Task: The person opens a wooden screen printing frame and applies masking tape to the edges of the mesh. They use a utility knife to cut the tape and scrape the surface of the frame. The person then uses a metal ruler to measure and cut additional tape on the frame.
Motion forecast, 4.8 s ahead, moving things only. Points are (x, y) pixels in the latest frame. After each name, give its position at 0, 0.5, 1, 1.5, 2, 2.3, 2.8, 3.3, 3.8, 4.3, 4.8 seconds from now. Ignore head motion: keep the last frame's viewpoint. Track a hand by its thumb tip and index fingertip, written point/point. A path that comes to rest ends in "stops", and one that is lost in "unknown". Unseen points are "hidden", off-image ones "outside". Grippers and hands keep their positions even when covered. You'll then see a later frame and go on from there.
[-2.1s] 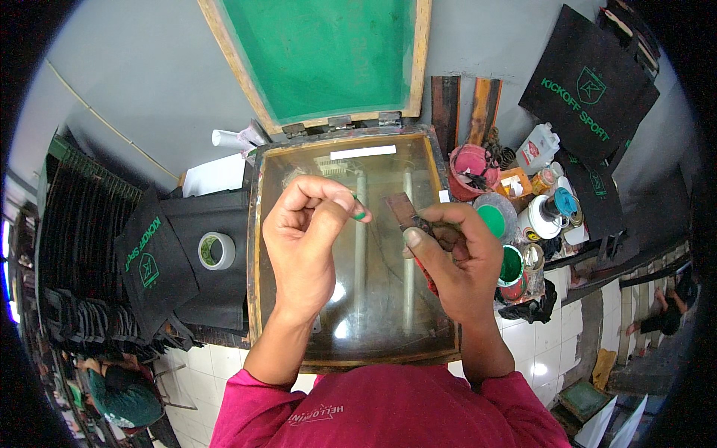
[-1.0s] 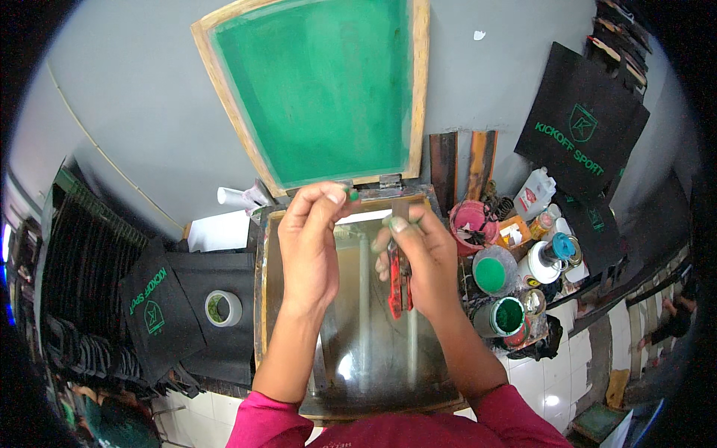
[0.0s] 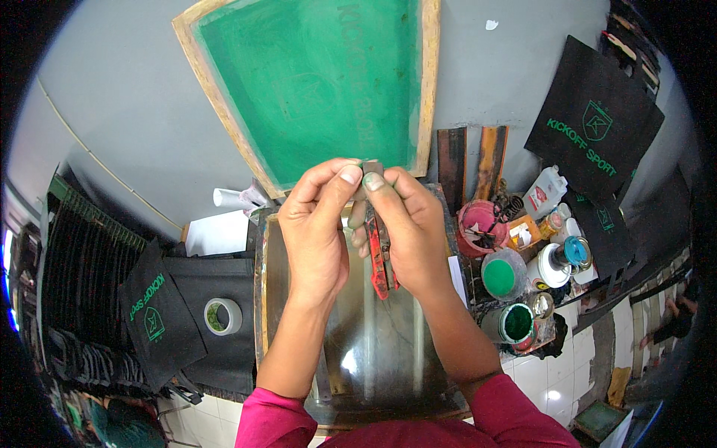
red utility knife: (378, 235) (382, 242) (387, 247) (385, 247) (385, 247) (387, 246) (403, 215) (410, 216) stops
small piece of clear green-stained tape: (362, 166) (366, 170) (369, 176) (372, 181) (370, 182) (369, 180) (362, 184) (365, 183) (363, 177) (367, 180) (367, 182)
left hand: (349, 171)/(355, 164) (352, 176)/(356, 169) (353, 185)/(354, 171) (359, 197)/(359, 178) (357, 203)/(354, 184) (351, 198)/(351, 180) (346, 182)/(353, 178) (351, 181)/(354, 179) (344, 177)/(352, 175) (347, 184)/(355, 177) (346, 186)/(353, 179)
right hand: (373, 177)/(359, 194) (375, 178)/(358, 197) (377, 178)/(357, 202) (380, 178)/(361, 211) (376, 184)/(360, 207) (376, 183)/(362, 205) (373, 191)/(380, 213) (373, 193)/(384, 213) (377, 194)/(386, 212) (377, 195)/(385, 219) (376, 198)/(384, 219)

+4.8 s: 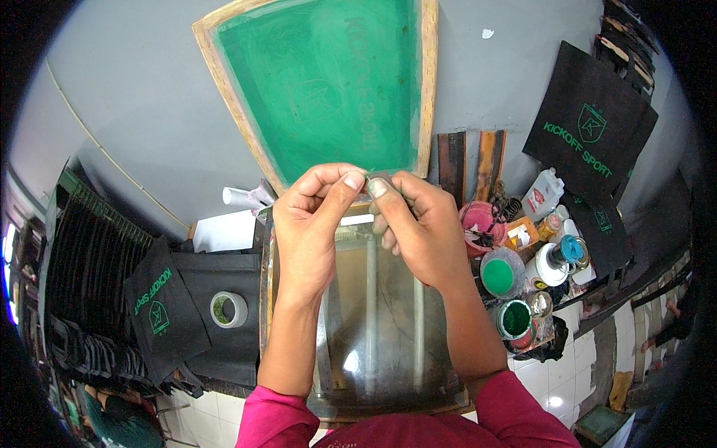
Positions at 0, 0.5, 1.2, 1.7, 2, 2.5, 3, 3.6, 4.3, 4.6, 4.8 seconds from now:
red utility knife: (409, 208) (409, 209) (409, 208) (390, 218) (355, 196) (358, 102) (352, 80) (350, 76) stops
small piece of clear green-stained tape: (371, 174) (371, 176) (373, 174) (386, 153) (342, 122) (352, 47) (351, 26) stops
left hand: (353, 176)/(358, 170) (355, 179)/(362, 174) (353, 182)/(362, 171) (386, 265)/(389, 246) (371, 247)/(375, 242) (308, 121)/(302, 100) (337, 65)/(338, 29) (343, 64)/(342, 27) (347, 61)/(341, 26) stops
right hand: (379, 188)/(386, 209) (376, 186)/(385, 210) (378, 185)/(377, 206) (392, 177)/(372, 181) (357, 186)/(351, 168) (359, 84)/(358, 84) (355, 58)/(354, 60) (354, 54)/(352, 59) stops

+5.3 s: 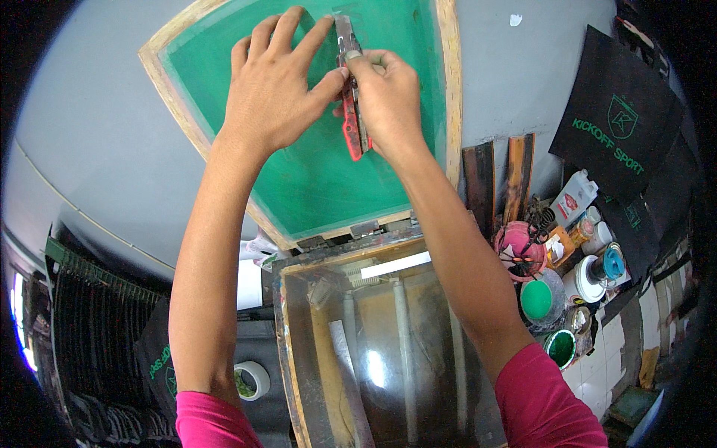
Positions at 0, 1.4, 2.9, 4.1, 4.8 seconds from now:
left hand: (336, 70)/(329, 19) (329, 68)/(329, 17) (311, 59)/(322, 15) stops

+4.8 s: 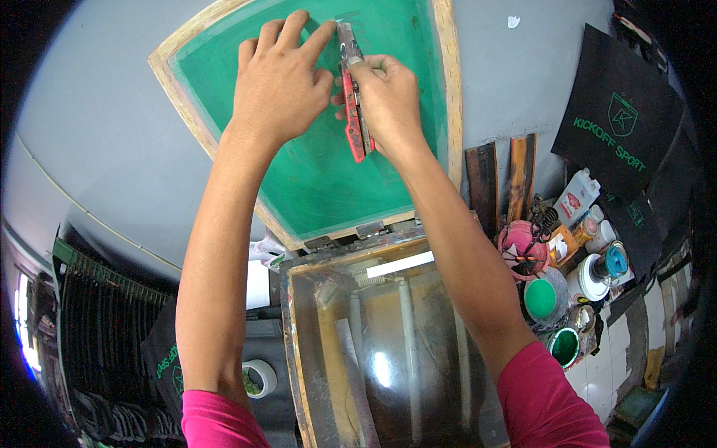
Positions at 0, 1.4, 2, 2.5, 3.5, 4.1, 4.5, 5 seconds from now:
red utility knife: (353, 93) (354, 93) (354, 92) (354, 93) (392, 83) (411, 69) (405, 70) (402, 68)
left hand: (315, 68)/(331, 21) (314, 69)/(328, 26) (313, 69)/(330, 22) (312, 67)/(331, 21) (316, 69)/(333, 21) (325, 69)/(340, 23) (337, 71)/(341, 23) (345, 73)/(345, 25)
right hand: (352, 61)/(348, 69) (354, 62)/(350, 68) (352, 62)/(349, 69) (352, 61)/(350, 68) (389, 51)/(389, 52) (378, 23)/(384, 39) (371, 27)/(378, 42) (369, 26)/(377, 41)

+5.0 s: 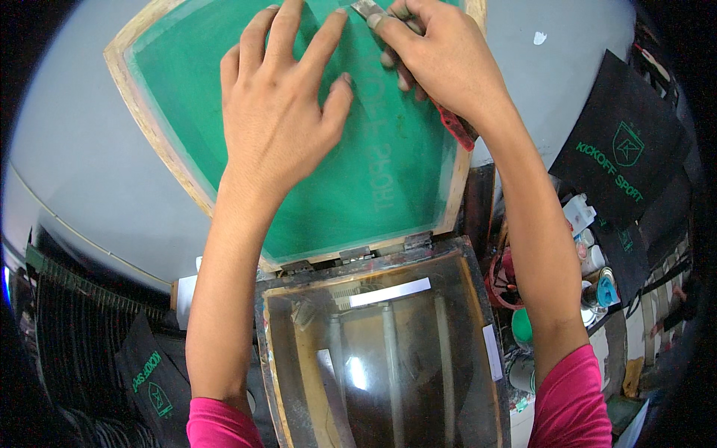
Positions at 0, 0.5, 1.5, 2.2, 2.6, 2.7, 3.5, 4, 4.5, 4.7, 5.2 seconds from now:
red utility knife: (419, 78) (419, 78) (417, 78) (418, 77) (417, 78) (418, 75) (490, 225) (448, 397) (433, 403) stops
wooden screen printing frame with green mesh: (316, 121) (316, 121) (316, 121) (316, 121) (316, 121) (316, 121) (316, 121) (321, 112) (325, 114) (335, 113) (336, 112)
left hand: (343, 77)/(352, 15) (352, 81)/(362, 15) (344, 87)/(335, 17) (353, 88)/(351, 16) unknown
right hand: (383, 19)/(389, 40) (383, 19)/(391, 42) (374, 21)/(382, 41) (384, 19)/(390, 40) (383, 19)/(390, 41) (382, 18)/(390, 40) (519, 174)/(505, 179) (449, 365)/(446, 367) (435, 385)/(433, 389) stops

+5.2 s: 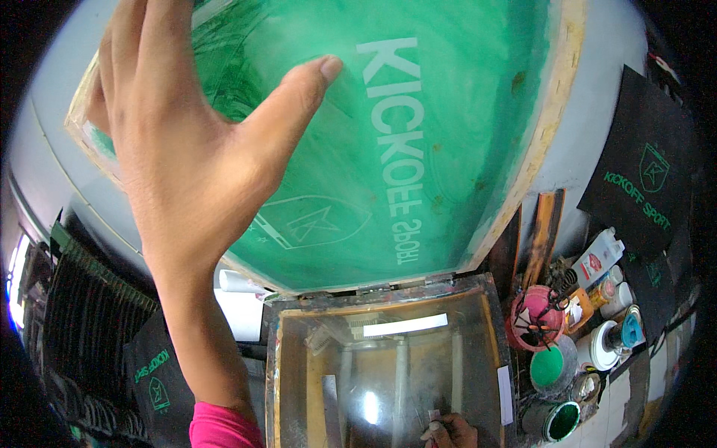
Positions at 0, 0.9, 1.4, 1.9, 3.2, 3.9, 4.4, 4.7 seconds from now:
left hand: (262, 80)/outside (301, 61)/outside (313, 59)/outside (281, 37)/outside (313, 70)/outside (298, 54)/outside (302, 24)/outside (308, 23)/outside

